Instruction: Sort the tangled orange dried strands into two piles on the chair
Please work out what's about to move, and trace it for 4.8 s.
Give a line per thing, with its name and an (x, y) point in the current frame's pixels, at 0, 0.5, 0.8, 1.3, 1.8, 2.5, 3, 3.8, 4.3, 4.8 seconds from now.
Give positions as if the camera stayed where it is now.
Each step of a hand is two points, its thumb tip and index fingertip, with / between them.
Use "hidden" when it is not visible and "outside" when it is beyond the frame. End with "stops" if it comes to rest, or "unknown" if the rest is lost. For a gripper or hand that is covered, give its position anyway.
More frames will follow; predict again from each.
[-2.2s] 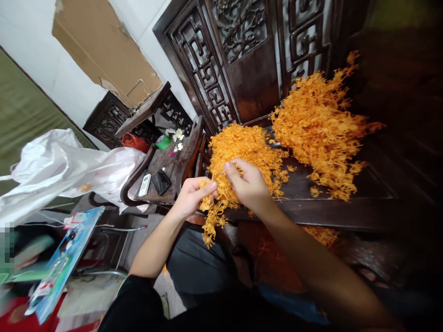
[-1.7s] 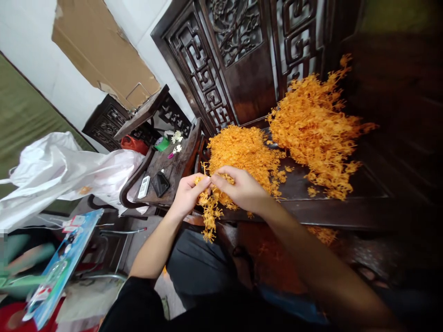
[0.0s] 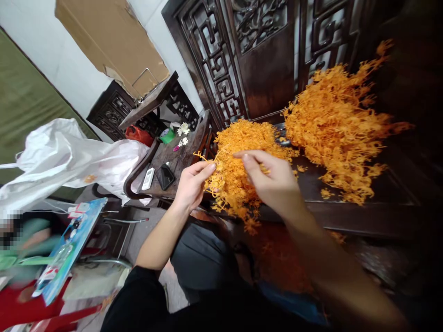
orange branched sprig: (223, 184) (203, 200) (221, 190) (225, 213) (232, 202) (197, 173) (214, 177) (213, 187) (218, 179) (220, 177)
left hand: (218, 165)/(219, 168) (208, 163)/(206, 166) (219, 164)/(218, 170) (238, 209)/(231, 202) (235, 178)/(240, 180) (194, 153)/(191, 153) (217, 162)/(213, 163) (207, 150)/(210, 159) (213, 156)/(219, 155) (221, 163)/(225, 164)
right hand: (238, 159)/(234, 159) (259, 149)/(262, 149) (226, 173)/(228, 177) unknown

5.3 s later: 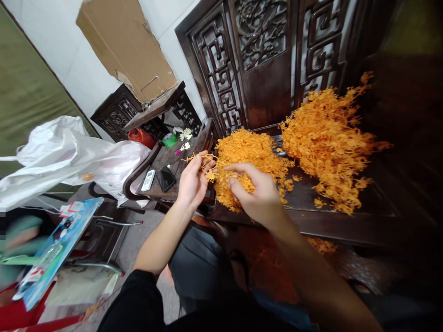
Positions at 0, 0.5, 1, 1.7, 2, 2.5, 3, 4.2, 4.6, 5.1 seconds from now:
orange branched sprig: (213, 172) (197, 181) (166, 198) (168, 203) (179, 201) (236, 187) (237, 189) (213, 164) (214, 179) (169, 147)
left hand: (201, 153)/(206, 152) (175, 151)/(176, 154) (142, 155)/(135, 154) (143, 158)/(143, 160) (157, 155)/(161, 157) (196, 167)/(195, 152) (215, 179)/(224, 175) (212, 163)/(213, 170) (212, 165)/(212, 169) (178, 154)/(178, 161)
right hand: (230, 177)/(224, 172) (203, 204)/(208, 215) (250, 168)/(247, 170) (227, 185)/(227, 159) (199, 190)/(192, 165) (222, 170)/(223, 181) unknown

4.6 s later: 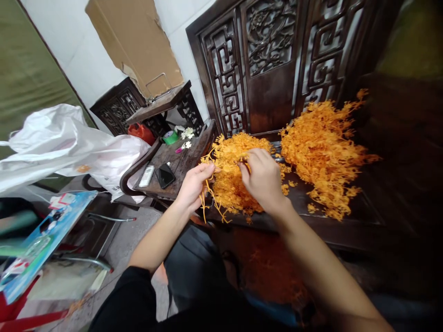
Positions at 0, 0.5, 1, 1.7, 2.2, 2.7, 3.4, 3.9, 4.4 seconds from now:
orange branched sprig: (217, 177) (176, 142) (209, 155) (213, 170) (210, 180) (198, 167) (223, 177) (211, 166) (199, 167)
left hand: (217, 163)/(216, 167) (184, 150)/(184, 156) (220, 160)/(214, 161) (229, 170)/(216, 173) (226, 177)/(212, 173) (214, 161)/(201, 168) (235, 189)/(228, 187) (227, 173)/(222, 175) (215, 164)/(209, 169)
right hand: (241, 162)/(239, 163) (259, 155)/(259, 158) (245, 163)/(247, 159) (230, 172)/(240, 180) (223, 187)/(235, 194) (211, 210)/(224, 221) (252, 148)/(252, 161) (226, 173)/(221, 160) (260, 166)/(244, 153)

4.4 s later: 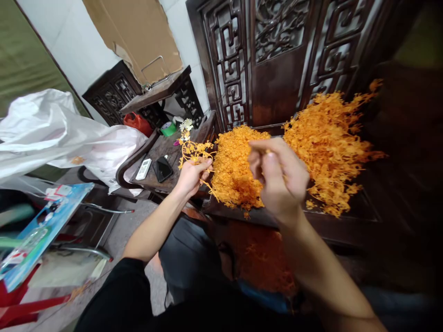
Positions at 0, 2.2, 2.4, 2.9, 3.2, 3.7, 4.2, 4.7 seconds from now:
orange branched sprig: (198, 161) (216, 184) (216, 169) (218, 174) (219, 172) (219, 188) (226, 186) (223, 184)
left hand: (215, 159)/(208, 164) (237, 186)/(224, 188) (234, 175)/(224, 179) (236, 174)/(226, 178) (237, 178)/(226, 182) (232, 189)/(220, 190) (231, 174)/(234, 184) (225, 164)/(223, 184)
right hand: (264, 163)/(247, 148) (292, 128)/(282, 142) (267, 142)/(266, 150) (267, 137)/(254, 152) (234, 153)/(229, 155) (256, 145)/(256, 152) (248, 146)/(246, 152) (226, 163)/(222, 167)

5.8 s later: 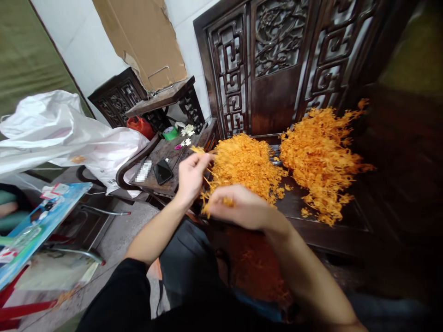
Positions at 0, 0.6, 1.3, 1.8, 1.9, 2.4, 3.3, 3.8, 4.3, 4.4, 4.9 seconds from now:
orange branched sprig: (208, 180) (231, 208) (215, 181) (222, 183) (223, 183) (211, 193) (215, 180) (221, 177) (203, 170) (208, 172) (220, 174)
left hand: (211, 154)/(213, 158) (234, 188)/(234, 202) (212, 160)/(215, 165) (226, 178)/(221, 181) (227, 179)/(222, 184) (225, 187)/(220, 192) (218, 163)/(216, 169) (226, 174)/(221, 172) (199, 152)/(201, 162) (209, 157)/(211, 165) (220, 160)/(221, 174)
right hand: (206, 209)/(210, 216) (234, 177)/(229, 175) (227, 170)/(226, 171) (222, 182)/(222, 183) (226, 176)/(222, 171) (287, 146)/(287, 157) (245, 164)/(237, 163) (232, 171)/(231, 179) (252, 164)/(252, 169) (255, 162)/(252, 165) (226, 175)/(222, 167)

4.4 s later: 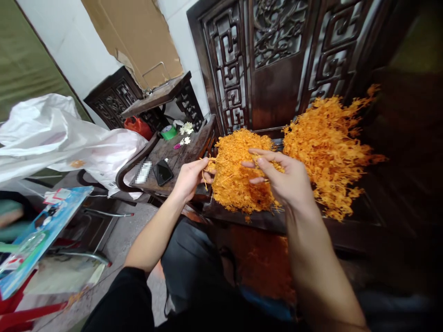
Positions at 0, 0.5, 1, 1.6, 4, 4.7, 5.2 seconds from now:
orange branched sprig: (209, 172) (221, 173) (223, 175) (229, 177) hidden hidden hidden
tangled clump of orange strands: hidden hidden hidden hidden hidden (365, 174) (397, 162)
left hand: (209, 156)/(211, 164) (221, 158)/(222, 173) (226, 162)/(225, 179) (230, 161)/(223, 179) (301, 278)/(293, 278) (292, 250)/(295, 246) (367, 186)/(350, 151)
right hand: (259, 159)/(256, 162) (228, 174)/(223, 166) (223, 178)/(224, 166) (232, 175)/(226, 169) (226, 169)/(232, 158) (380, 173)/(379, 169) (441, 142)/(434, 140)

